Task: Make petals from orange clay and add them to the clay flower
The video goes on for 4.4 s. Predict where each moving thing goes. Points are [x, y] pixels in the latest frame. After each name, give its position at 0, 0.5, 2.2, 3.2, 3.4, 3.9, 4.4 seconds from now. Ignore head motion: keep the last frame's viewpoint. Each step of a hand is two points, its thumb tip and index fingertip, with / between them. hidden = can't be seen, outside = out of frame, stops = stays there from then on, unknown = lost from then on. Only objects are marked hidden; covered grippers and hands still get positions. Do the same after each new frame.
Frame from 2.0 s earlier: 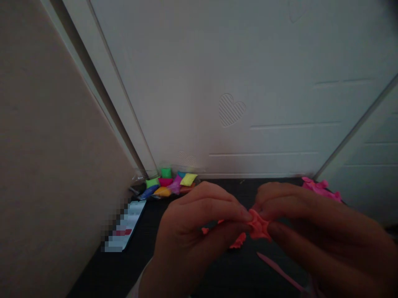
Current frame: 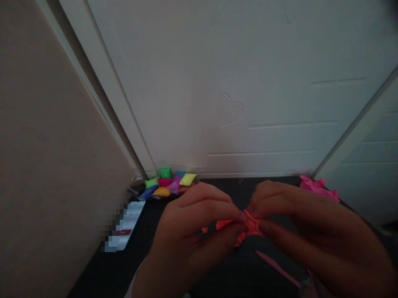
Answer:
small star-shaped orange clay piece: [252, 224] [253, 209] [253, 211] [252, 210] [253, 202] stops
left hand: [247, 229]/[254, 228] [244, 226]/[253, 215] [238, 217]/[247, 213] [237, 211]/[246, 206] [245, 222]/[248, 208] [238, 211]/[250, 207] [238, 211]/[249, 210]
right hand: [257, 228]/[251, 227] [259, 215]/[256, 212] [257, 219]/[261, 216] [258, 210]/[253, 208] [261, 205]/[259, 202] [260, 211]/[259, 209] [262, 208]/[261, 201]

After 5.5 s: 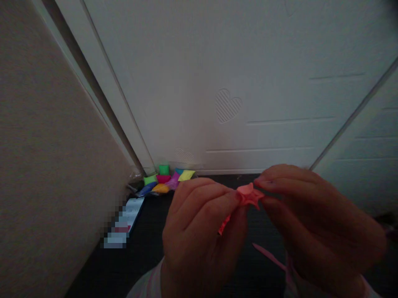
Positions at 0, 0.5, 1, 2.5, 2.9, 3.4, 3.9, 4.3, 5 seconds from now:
small star-shaped orange clay piece: [249, 195] [251, 196] [253, 193] [251, 190] [255, 192] [250, 214] [250, 213] [246, 204] [257, 208]
left hand: [237, 205]/[247, 202] [237, 204]/[247, 203] [237, 203]/[242, 196] [229, 201]/[239, 191] [236, 208]/[243, 194] [232, 212]/[249, 211] [234, 212]/[252, 210] [231, 211]/[245, 204] [242, 218]/[253, 210]
right hand: [263, 199]/[261, 191] [262, 199]/[260, 196] [259, 196]/[258, 194] [258, 197]/[259, 192] [262, 196]/[262, 193] [255, 215]/[249, 212] [257, 215]/[250, 212] [260, 220]/[261, 203] [255, 221]/[259, 212]

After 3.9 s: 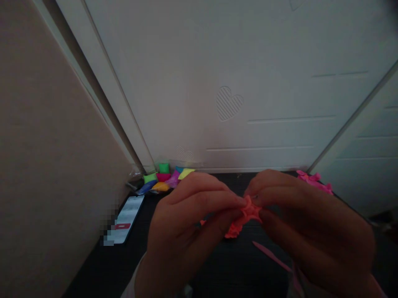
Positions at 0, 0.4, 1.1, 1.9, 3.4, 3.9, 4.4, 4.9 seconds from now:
small star-shaped orange clay piece: [251, 211] [246, 202] [258, 206] [255, 229] [261, 202] [258, 203] [260, 203] [254, 210]
left hand: [234, 211]/[253, 208] [232, 210]/[246, 203] [242, 216]/[254, 208] [250, 233]/[259, 222] [240, 204]/[247, 196] [238, 205]/[249, 200] [238, 208]/[249, 197] [241, 213]/[250, 202]
right hand: [258, 214]/[251, 210] [261, 218]/[262, 201] [255, 220]/[259, 210] [262, 229]/[254, 230] [257, 200]/[251, 195] [250, 202]/[250, 197] [256, 200]/[254, 197] [254, 210]/[250, 205]

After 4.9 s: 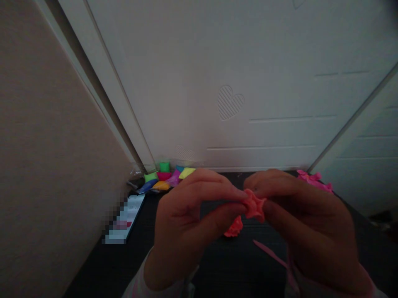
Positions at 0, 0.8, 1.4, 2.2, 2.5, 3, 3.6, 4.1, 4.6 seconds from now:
small star-shaped orange clay piece: [254, 205] [250, 208] [246, 197] [251, 205] [249, 211] [256, 214] [257, 207] [256, 208] [240, 189]
left hand: [242, 209]/[251, 197] [240, 213]/[258, 210] [245, 210]/[240, 181] [247, 216]/[260, 199] [248, 215]/[260, 205] [257, 224]/[270, 202] [245, 214]/[262, 210] [246, 218]/[259, 204] [245, 198]/[240, 180]
right hand: [254, 206]/[251, 201] [256, 211]/[249, 207] [255, 208]/[248, 197] [257, 209]/[253, 194] [260, 212]/[255, 195] [262, 225]/[260, 209] [263, 207]/[262, 209] [269, 204]/[261, 207] [253, 202]/[248, 193]

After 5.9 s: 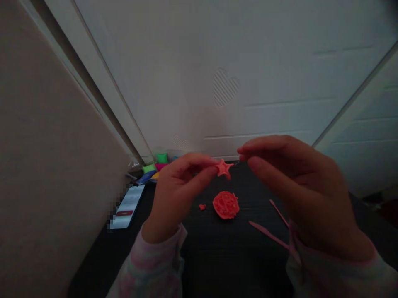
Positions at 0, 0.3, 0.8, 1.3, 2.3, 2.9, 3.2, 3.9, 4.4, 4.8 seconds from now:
small star-shaped orange clay piece: [223, 169] [219, 190] [221, 191] stops
left hand: [215, 170]/[217, 163] [217, 189]/[217, 188] [218, 195]/[219, 194] [216, 195]/[217, 193] [218, 200]/[218, 198] [216, 198]/[218, 191] [217, 197]/[218, 195] [214, 192]/[214, 190] [216, 194]/[218, 193] [216, 194]/[217, 193]
right hand: [252, 162]/[245, 151] [249, 187]/[244, 183] [240, 198]/[234, 196] [240, 197]/[235, 196] [239, 198]/[234, 196] [239, 198]/[234, 196] [239, 198]/[234, 197] [227, 208]/[219, 206] [228, 206]/[222, 200] [227, 206]/[222, 203]

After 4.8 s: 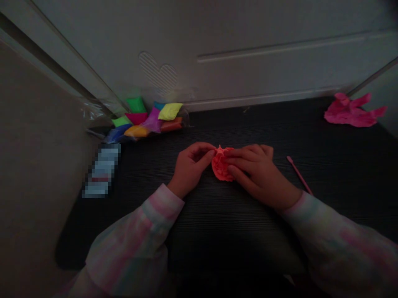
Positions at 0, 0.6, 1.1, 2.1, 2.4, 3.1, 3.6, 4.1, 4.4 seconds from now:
left hand: [214, 153]/[215, 152] [214, 154]/[215, 152] [214, 153]/[216, 153] [215, 159]/[217, 158] [214, 159]/[217, 158] [217, 159]/[221, 158] [220, 161]/[223, 158] [221, 160]/[223, 154] [220, 160]/[224, 155]
right hand: [229, 169]/[221, 164] [231, 167]/[223, 166] [230, 169]/[222, 166] [227, 170]/[225, 173] stops

